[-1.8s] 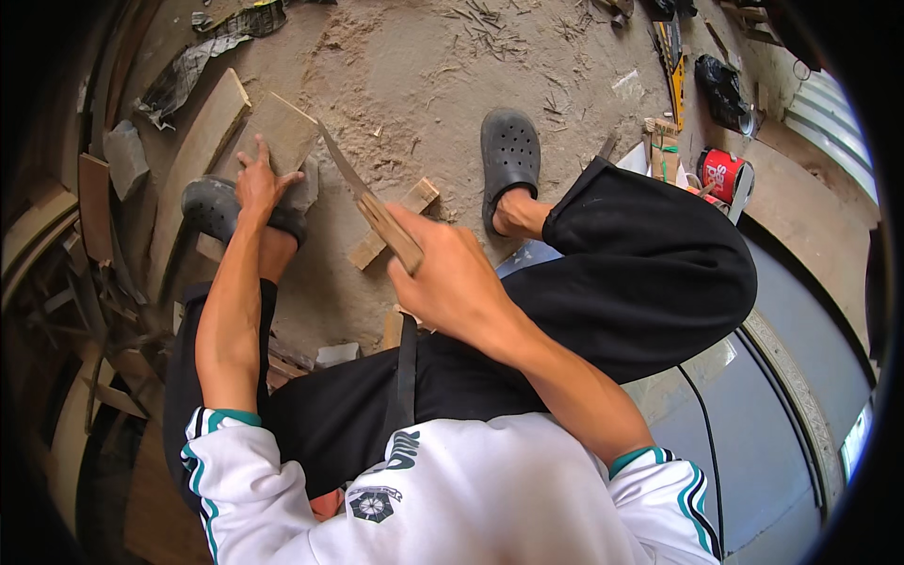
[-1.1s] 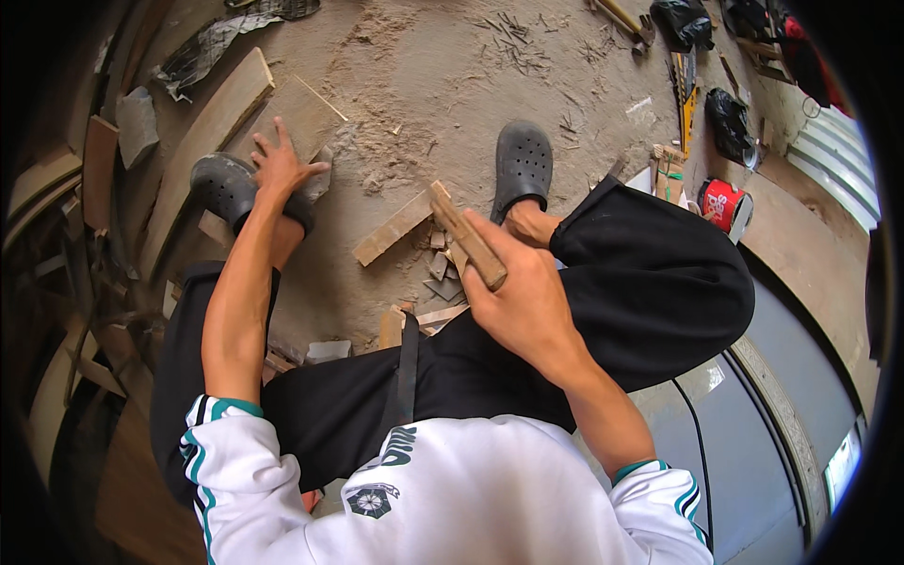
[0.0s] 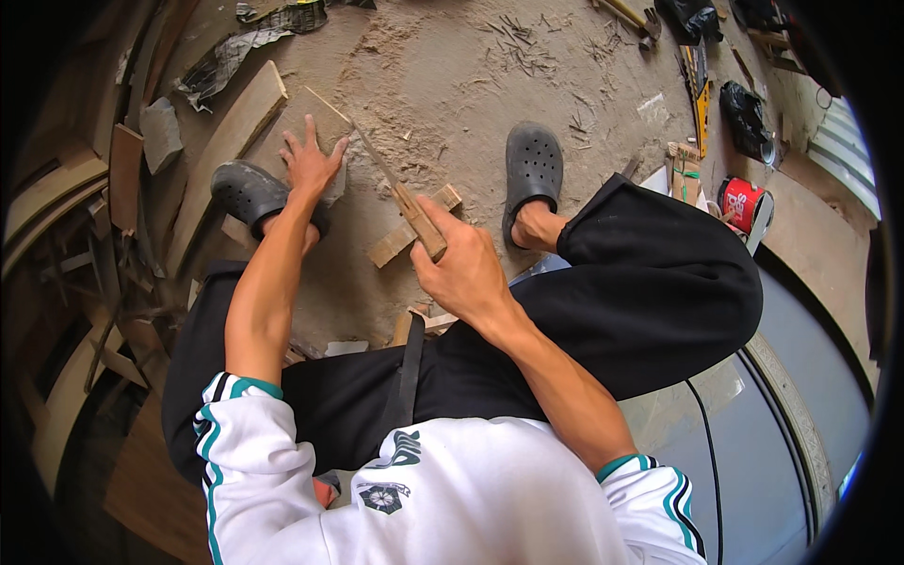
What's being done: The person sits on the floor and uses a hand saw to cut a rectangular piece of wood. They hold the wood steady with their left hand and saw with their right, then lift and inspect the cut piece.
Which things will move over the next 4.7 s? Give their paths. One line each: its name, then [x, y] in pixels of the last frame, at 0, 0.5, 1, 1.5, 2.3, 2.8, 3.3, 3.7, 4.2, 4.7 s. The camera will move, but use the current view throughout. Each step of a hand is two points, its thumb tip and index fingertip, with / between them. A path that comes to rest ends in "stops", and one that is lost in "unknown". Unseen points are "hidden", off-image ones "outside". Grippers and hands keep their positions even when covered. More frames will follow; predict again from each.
hand saw with wooden handle: [397, 189] [394, 195] [402, 199] [396, 186] [387, 183] [397, 220] [462, 137] [477, 153] [408, 146] [341, 175]
right hand: [421, 249]/[427, 198] [415, 260]/[418, 210] [428, 251]/[424, 206] [431, 237]/[428, 195] [421, 235]/[417, 194] [439, 273]/[436, 232] [520, 225]/[517, 158] [528, 235]/[532, 177] [468, 220]/[470, 155] [407, 227]/[404, 170]

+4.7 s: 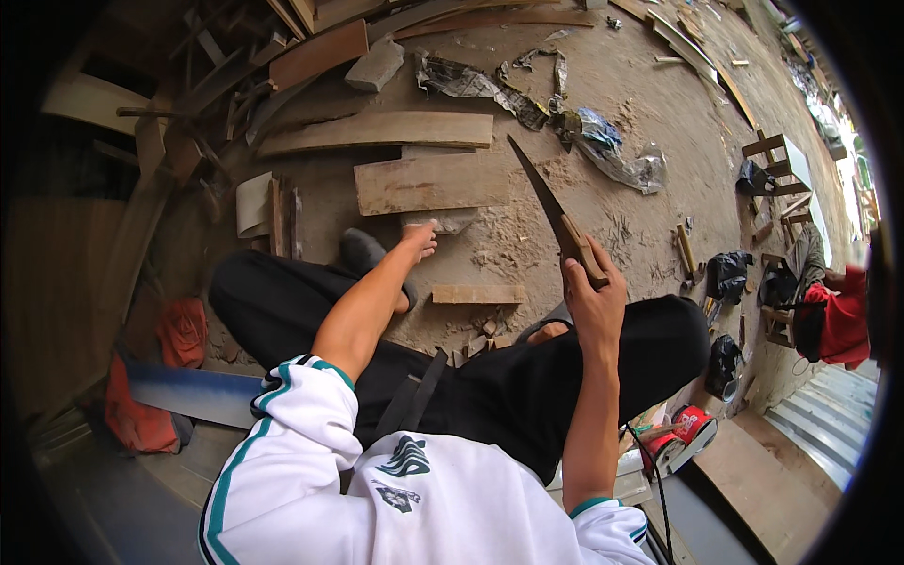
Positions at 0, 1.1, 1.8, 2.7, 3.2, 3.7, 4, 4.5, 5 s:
hand saw with wooden handle: [557, 215] [556, 227] [580, 209] [609, 205] [588, 190] [588, 193] [563, 209] [540, 215] [567, 220]
rectangular wooden board: [429, 184] [430, 180] [472, 185] [489, 247] [479, 243] [437, 230] [447, 246] [472, 269] [496, 257]
left hand: [434, 221]/[429, 228] [377, 186]/[372, 203] [415, 194]/[428, 193] [458, 218]/[477, 225] [438, 211]/[461, 218] [432, 206]/[444, 209] [447, 217]/[462, 222] [473, 235]/[493, 242] [478, 260]/[487, 267]
right hand: [569, 263]/[579, 240] [563, 247]/[574, 236] [530, 245]/[576, 209] [563, 254]/[585, 232] [636, 268]/[628, 231] [657, 281]/[647, 245] [537, 261]/[547, 235] [497, 299]/[519, 238] [565, 237]/[558, 236]

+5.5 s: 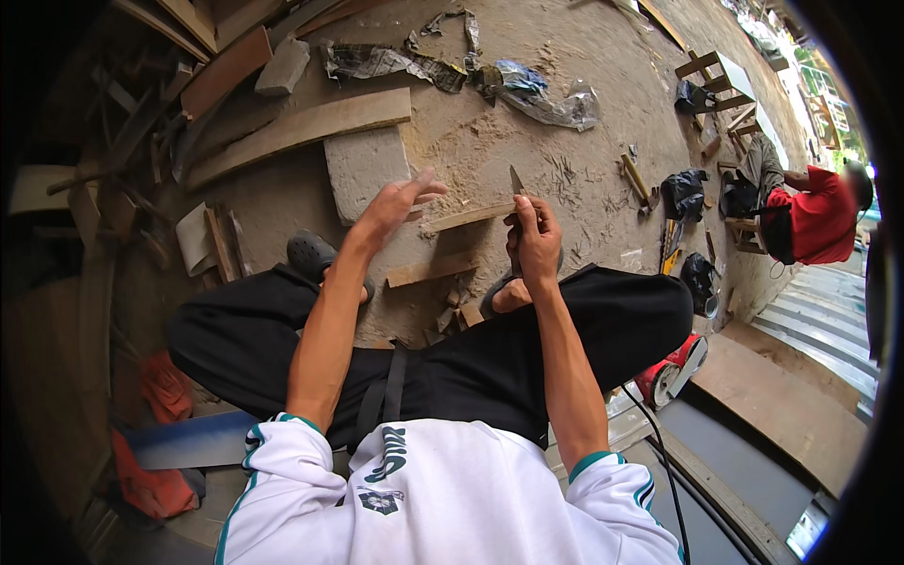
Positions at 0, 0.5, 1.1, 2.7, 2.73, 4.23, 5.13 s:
hand saw with wooden handle: [518, 186] [530, 178] [500, 166] [531, 166] [533, 167] [557, 244] [780, 323]
rectangular wooden board: [468, 218] [476, 215] [467, 199] [382, 204] [383, 204] [390, 183] [403, 177]
left hand: [433, 177]/[444, 188] [442, 230]/[457, 212] [455, 209]/[465, 173] [308, 200]/[299, 196] [307, 199]/[297, 195] [333, 155]/[317, 141] [371, 147]/[360, 155]
right hand: [524, 200]/[515, 202] [527, 197]/[523, 194] [491, 183]/[493, 182] [537, 164]/[540, 156] [537, 164]/[540, 155] [556, 274]/[556, 238] [749, 335]/[774, 320]

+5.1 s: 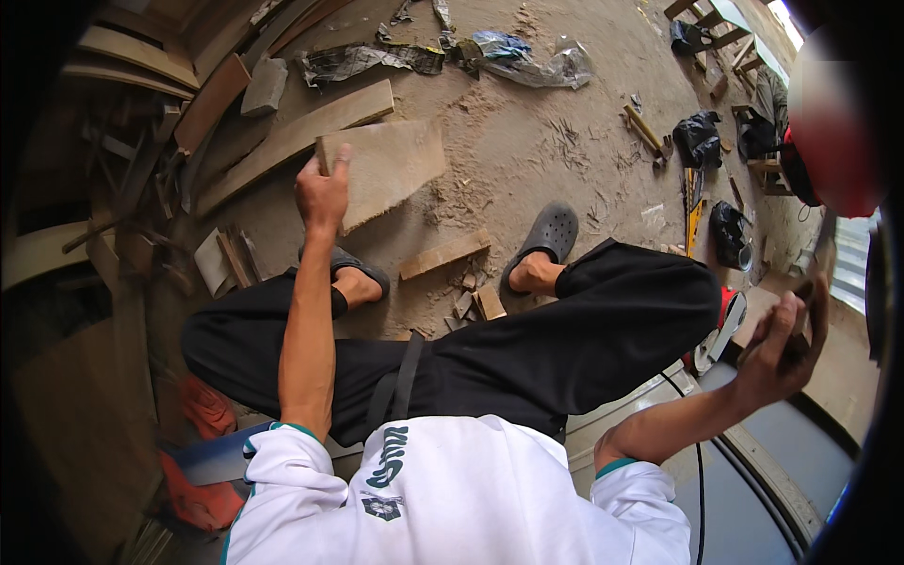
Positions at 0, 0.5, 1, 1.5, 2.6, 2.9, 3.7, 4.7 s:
hand saw with wooden handle: [815, 275] [606, 192] [584, 168] [480, 206] [448, 205] [488, 177] [505, 102] [405, 114]
rectangular wooden board: [384, 169] [308, 104] [313, 90] [348, 107] [327, 165] [331, 163] [348, 169] [393, 173]
left hand: [344, 148]/[339, 157] [199, 200]/[222, 172] [232, 204]/[255, 180] [249, 202]/[273, 175] [242, 218]/[267, 195] [246, 218]/[268, 196] [333, 217]/[314, 193] [379, 176]/[385, 157]
right hand: [781, 293]/[809, 272] [602, 311]/[625, 261] [592, 326]/[609, 273] [533, 357]/[527, 327] [484, 319]/[459, 298] [503, 269]/[481, 239] [471, 108]/[485, 88] [419, 155]/[416, 138]

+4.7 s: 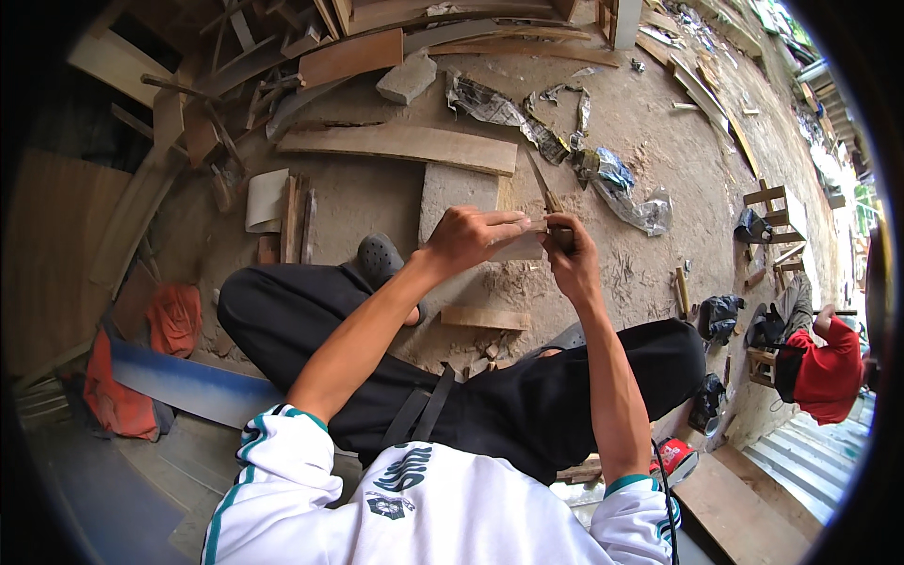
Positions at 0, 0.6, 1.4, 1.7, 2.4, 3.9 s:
hand saw with wooden handle: [549, 199] [556, 209] [561, 221] [632, 215] [606, 192] [589, 224]
rectangular wooden board: [517, 240] [510, 238] [535, 246] [487, 202] [451, 171] [465, 177]
left hand: [509, 237]/[524, 226] [480, 201]/[466, 196] [532, 249]/[528, 224] [467, 172]/[460, 156] [392, 146]/[387, 153] [402, 174]/[383, 172]
right hand: [541, 238]/[546, 223] [550, 239]/[557, 229] [559, 251]/[565, 240] [624, 236]/[630, 223] [621, 225]/[626, 215] [590, 246]/[595, 235]

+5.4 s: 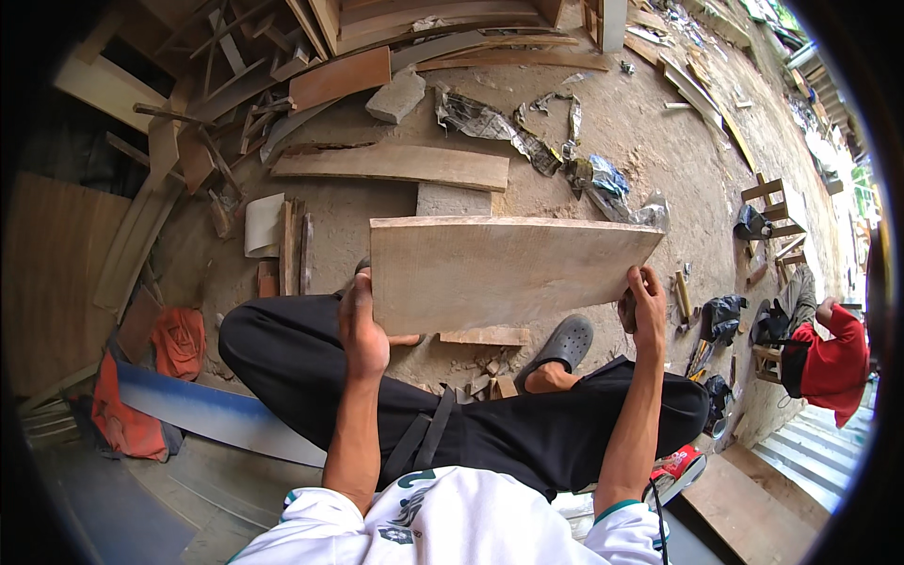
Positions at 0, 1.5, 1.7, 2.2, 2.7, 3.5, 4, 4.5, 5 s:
hand saw with wooden handle: [627, 308] [645, 290] [638, 290] [641, 290] [639, 288] [646, 289] [659, 296] stops
rectangular wooden board: [508, 268] [572, 270] [565, 272] [567, 280] [568, 273] [576, 275] [579, 277] [568, 272] [566, 276]
left hand: [355, 278]/[381, 263] [576, 313]/[562, 272] [578, 322]/[565, 279] [593, 347]/[596, 304] [576, 336]/[577, 294] [584, 361]/[581, 305] [573, 340]/[560, 296] [538, 292]/[544, 270] [545, 284]/[539, 278]
right hand: [634, 267]/[628, 271] [625, 281]/[630, 281] [616, 278]/[622, 280] [620, 279]/[626, 283] [619, 278]/[626, 283] [623, 274]/[630, 277] [641, 278]/[643, 281] [648, 280]/[649, 283] [647, 283]/[646, 286]

